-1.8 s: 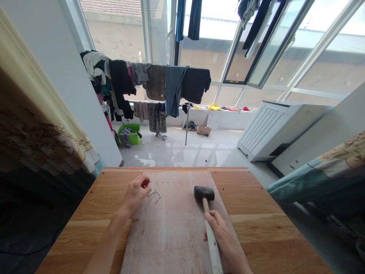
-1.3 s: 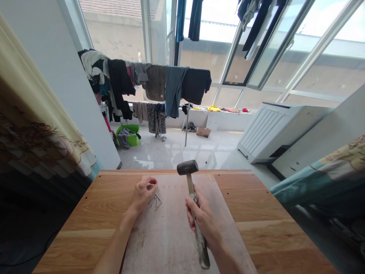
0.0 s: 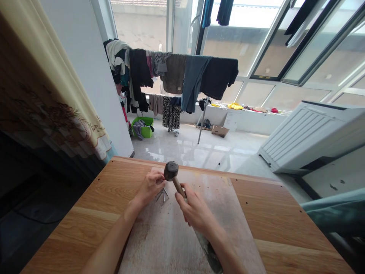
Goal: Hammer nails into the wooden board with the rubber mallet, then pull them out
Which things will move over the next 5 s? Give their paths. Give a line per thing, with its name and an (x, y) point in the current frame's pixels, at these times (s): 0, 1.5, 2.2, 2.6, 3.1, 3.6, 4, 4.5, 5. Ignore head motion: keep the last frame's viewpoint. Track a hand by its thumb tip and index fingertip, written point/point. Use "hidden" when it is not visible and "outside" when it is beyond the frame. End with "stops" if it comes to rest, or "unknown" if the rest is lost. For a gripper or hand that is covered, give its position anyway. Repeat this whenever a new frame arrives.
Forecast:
black rubber mallet with pale handle: (185, 199) (202, 197) (208, 195) (204, 195) (197, 197) (193, 198) (203, 195) (206, 195) (207, 196)
small steel nail: hidden (161, 184) (173, 180) (173, 181) (173, 178) (173, 179) (174, 181) (174, 181) hidden
small steel nail: hidden hidden hidden hidden hidden hidden hidden (162, 191) (172, 179)
left hand: (166, 180)/(168, 182) (160, 184)/(161, 187) (172, 178)/(174, 181) (173, 180)/(175, 184) (172, 179)/(177, 173) (172, 179)/(177, 174) (168, 180)/(169, 173) (156, 193)/(158, 193) (170, 181)/(172, 184)
right hand: (176, 193)/(174, 192) (190, 184)/(188, 182) (197, 183)/(194, 182) (194, 184)/(192, 183) (187, 188)/(185, 188) (185, 191)/(182, 189) (192, 185)/(191, 183) (195, 184)/(193, 183) (196, 185)/(194, 183)

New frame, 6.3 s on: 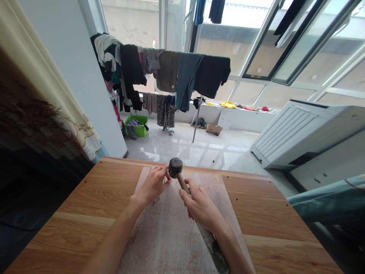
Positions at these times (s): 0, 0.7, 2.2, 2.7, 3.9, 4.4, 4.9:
black rubber mallet with pale handle: (190, 199) (190, 201) (207, 200) (207, 200) (202, 207) (208, 205) (213, 204)
left hand: (168, 180)/(173, 175) (168, 180)/(172, 175) (175, 179)/(182, 182) (176, 179)/(180, 185) (175, 180)/(182, 162) (171, 176)/(169, 164) (149, 200)/(149, 203)
right hand: (181, 190)/(179, 188) (182, 194)/(180, 193) (196, 187)/(195, 184) (196, 187)/(194, 185) (192, 196)/(190, 193) (198, 192)/(196, 189) (203, 191)/(201, 187)

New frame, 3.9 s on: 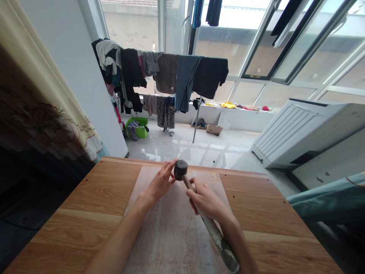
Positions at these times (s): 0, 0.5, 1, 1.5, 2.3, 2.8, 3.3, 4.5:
black rubber mallet with pale handle: (197, 202) (203, 200) (208, 199) (213, 199) (211, 200) (208, 202) (207, 205) (216, 192)
small steel nail: hidden hidden (151, 196) (180, 184) (184, 181) stops
left hand: (173, 178)/(179, 160) (168, 174)/(167, 162) (147, 197)/(147, 200) (177, 183)/(182, 179) (182, 180)/(187, 177) (181, 181)/(185, 172) (180, 181)/(183, 165) (160, 182)/(164, 178)
right hand: (188, 192)/(186, 189) (194, 189)/(192, 185) (199, 187)/(197, 184) (202, 185)/(201, 182) (200, 188)/(199, 185) (197, 190)/(197, 187) (196, 193)/(194, 189) (207, 177)/(209, 172)

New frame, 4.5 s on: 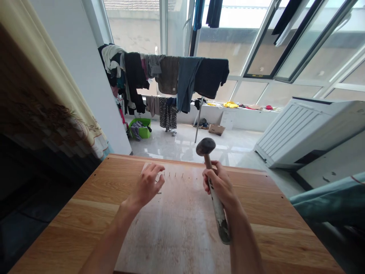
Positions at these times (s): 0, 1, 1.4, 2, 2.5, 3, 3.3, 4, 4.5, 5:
black rubber mallet with pale handle: (213, 183) (219, 185) (222, 185) (223, 189) (214, 206) (208, 203) (206, 203) (205, 206) (204, 206) (208, 205)
left hand: (162, 175)/(166, 171) (183, 177)/(189, 180) (185, 172)/(189, 180) (188, 174)/(195, 174) (188, 176)/(194, 173) (190, 175)/(193, 176) (189, 176)/(192, 168) (188, 176)/(191, 165) (188, 177)/(191, 166) (163, 185)/(165, 185)
right hand: (204, 170)/(207, 165) (209, 166)/(211, 163) (211, 167)/(213, 164) (210, 168)/(212, 168) (202, 185)/(204, 186) (203, 186)/(201, 183) (201, 188)/(195, 180) (198, 189)/(193, 179) (199, 189)/(192, 180) (203, 187)/(198, 181)

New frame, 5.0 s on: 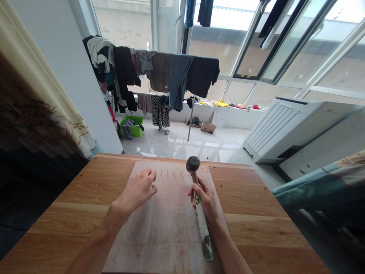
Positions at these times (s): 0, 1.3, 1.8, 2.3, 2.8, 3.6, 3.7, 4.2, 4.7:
black rubber mallet with pale handle: (198, 200) (204, 197) (203, 201) (199, 201) (200, 201) (206, 199) (208, 197) (214, 202) (212, 202)
small steel nail: (149, 191) (149, 191) (149, 191) (149, 191) (149, 191) (155, 187) (155, 187) (159, 185) (162, 185)
left hand: (154, 183)/(157, 183) (190, 173)/(193, 173) (187, 174)/(192, 164) (187, 174)/(191, 162) (189, 175)/(192, 164) (152, 193)/(160, 192) (162, 189)/(168, 189) (156, 188)/(158, 186) (157, 188)/(163, 186)
right hand: (193, 183)/(189, 178) (202, 179)/(198, 172) (199, 182)/(194, 175) (195, 183)/(191, 179) (196, 183)/(192, 179) (204, 180)/(202, 181) (206, 180)/(203, 181) (211, 183)/(209, 184) (210, 184)/(206, 180)

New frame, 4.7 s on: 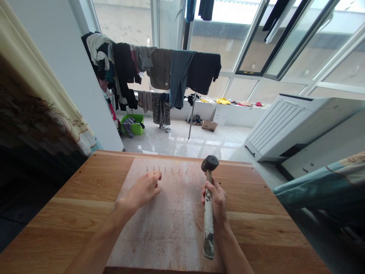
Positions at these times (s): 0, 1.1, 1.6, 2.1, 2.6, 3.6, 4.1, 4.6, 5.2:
black rubber mallet with pale handle: (208, 199) (207, 199) (207, 198) (208, 198) (209, 198) (203, 200) (204, 200) (204, 194) (198, 199)
small steel nail: (159, 182) (156, 185) (154, 186) (174, 184) (196, 172) stops
left hand: (154, 185)/(160, 183) (151, 187)/(158, 188) (150, 190)/(151, 193) (169, 185)/(176, 185) (195, 171)/(200, 170) (193, 172)/(197, 164) (193, 172)/(197, 164) (190, 174)/(192, 170) (189, 222)/(194, 215)
right hand: (206, 181)/(203, 178) (205, 181)/(202, 176) (205, 181)/(203, 181) (206, 180)/(204, 182) (207, 179)/(205, 183) (201, 180)/(196, 175) (201, 181)/(197, 175) (206, 180)/(209, 177) (215, 183)/(203, 194)

